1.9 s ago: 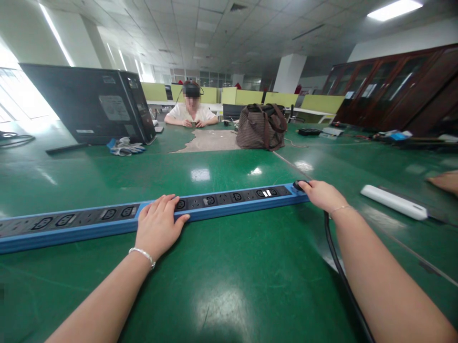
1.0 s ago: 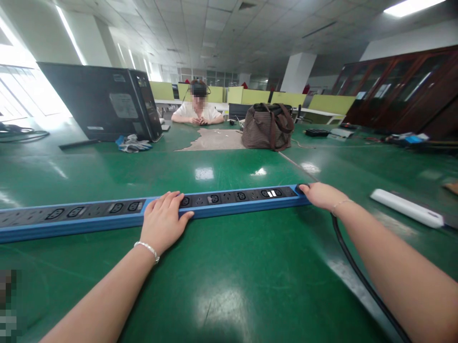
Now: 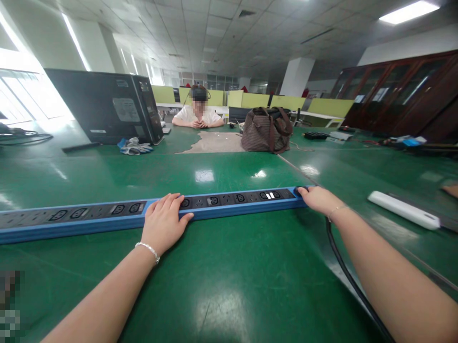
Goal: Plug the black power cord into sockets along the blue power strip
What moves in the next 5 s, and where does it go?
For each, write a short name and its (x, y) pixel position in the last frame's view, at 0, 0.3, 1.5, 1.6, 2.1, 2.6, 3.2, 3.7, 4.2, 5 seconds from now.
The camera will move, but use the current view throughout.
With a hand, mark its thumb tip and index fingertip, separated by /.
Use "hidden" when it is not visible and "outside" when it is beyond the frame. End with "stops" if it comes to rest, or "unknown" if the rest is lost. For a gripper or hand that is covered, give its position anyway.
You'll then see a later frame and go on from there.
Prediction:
black power cord with plug: (337, 255) (337, 255) (342, 256) (335, 256) (333, 257) (330, 261) (329, 263) (328, 265) (327, 261) (329, 254)
right hand: (298, 189)/(302, 198) (297, 189)/(302, 198) (309, 184)/(308, 196) (301, 184)/(304, 199) (291, 187)/(298, 197) (287, 189)/(295, 197) (288, 190)/(295, 198) (289, 189)/(296, 197) (289, 191)/(297, 199) (284, 177)/(287, 194)

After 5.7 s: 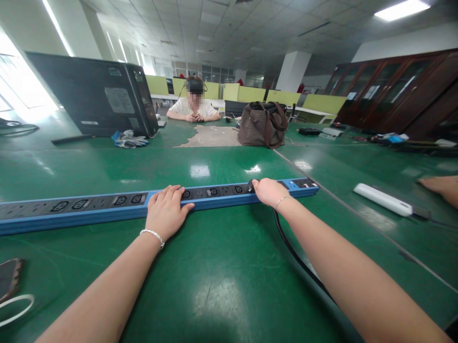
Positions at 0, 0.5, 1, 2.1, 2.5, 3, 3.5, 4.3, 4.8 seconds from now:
black power cord with plug: (289, 247) (285, 247) (289, 246) (275, 247) (270, 248) (230, 247) (221, 250) (216, 253) (207, 256)

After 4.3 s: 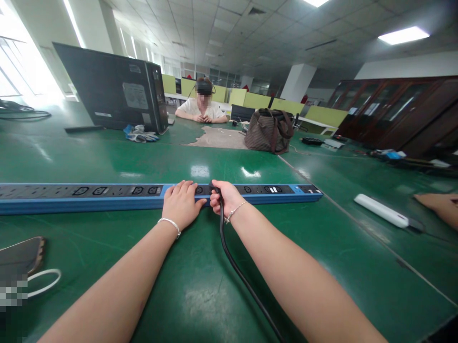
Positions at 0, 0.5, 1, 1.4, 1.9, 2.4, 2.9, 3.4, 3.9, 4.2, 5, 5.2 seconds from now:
black power cord with plug: (226, 248) (217, 249) (220, 251) (219, 253) (215, 246) (214, 247) (213, 244) (212, 239) (212, 237) (213, 235) (141, 251) (143, 251)
left hand: (203, 198)/(199, 185) (201, 198)/(198, 186) (203, 199)/(198, 186) (202, 198)/(198, 185) (210, 200)/(216, 183) (212, 191)/(217, 185) (213, 192)/(216, 185) (216, 192)/(216, 186) (214, 192)/(216, 186) (213, 187)/(217, 179) (163, 186)/(161, 177) (165, 188)/(164, 179)
right hand: (213, 182)/(214, 191) (208, 183)/(206, 194) (212, 182)/(208, 194) (211, 183)/(207, 196) (241, 188)/(238, 189) (235, 192)/(231, 186) (235, 193)/(231, 186) (228, 200)/(229, 186) stops

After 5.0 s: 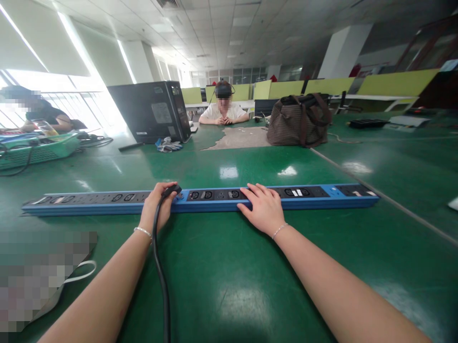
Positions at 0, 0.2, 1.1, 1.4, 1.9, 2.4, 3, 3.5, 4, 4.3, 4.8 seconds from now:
black power cord with plug: (156, 252) (158, 252) (164, 257) (162, 256) (165, 256) (159, 248) (207, 248) stops
left hand: (175, 192)/(174, 184) (177, 194)/(178, 185) (182, 200)/(181, 191) (182, 197)/(182, 190) (182, 199)/(183, 190) (168, 191)/(164, 181) (220, 192)/(219, 183) (221, 193)/(219, 184) (222, 194)/(221, 185) (219, 194)/(217, 185) (222, 196)/(221, 186)

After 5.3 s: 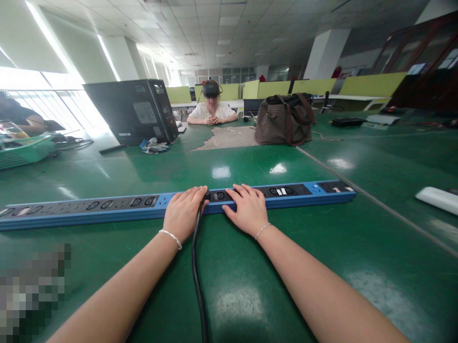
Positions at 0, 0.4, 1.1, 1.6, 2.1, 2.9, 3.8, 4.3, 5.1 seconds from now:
black power cord with plug: (194, 255) (199, 257) (198, 260) (202, 263) (202, 261) (202, 265) (271, 255) (284, 256) (274, 255)
left hand: (207, 201)/(207, 189) (207, 201)/(209, 189) (207, 203)/(209, 190) (198, 207)/(200, 190) (199, 207)/(201, 193) stops

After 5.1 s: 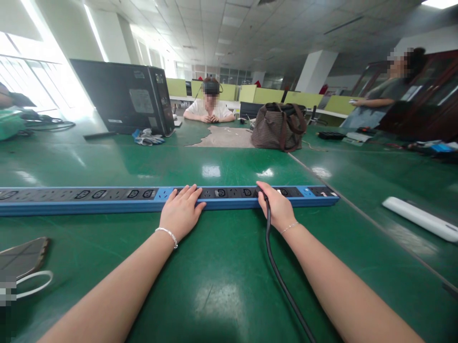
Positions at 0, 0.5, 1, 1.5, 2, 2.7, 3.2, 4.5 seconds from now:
black power cord with plug: (269, 251) (269, 250) (269, 250) (270, 250) (270, 248) (286, 243) (327, 247) (318, 251)
right hand: (261, 193)/(255, 183) (260, 194)/(254, 184) (260, 195)/(255, 184) (260, 195)/(254, 184) (259, 193)/(257, 182) (273, 183)/(270, 175) (305, 184)/(299, 181) (295, 191)/(294, 185)

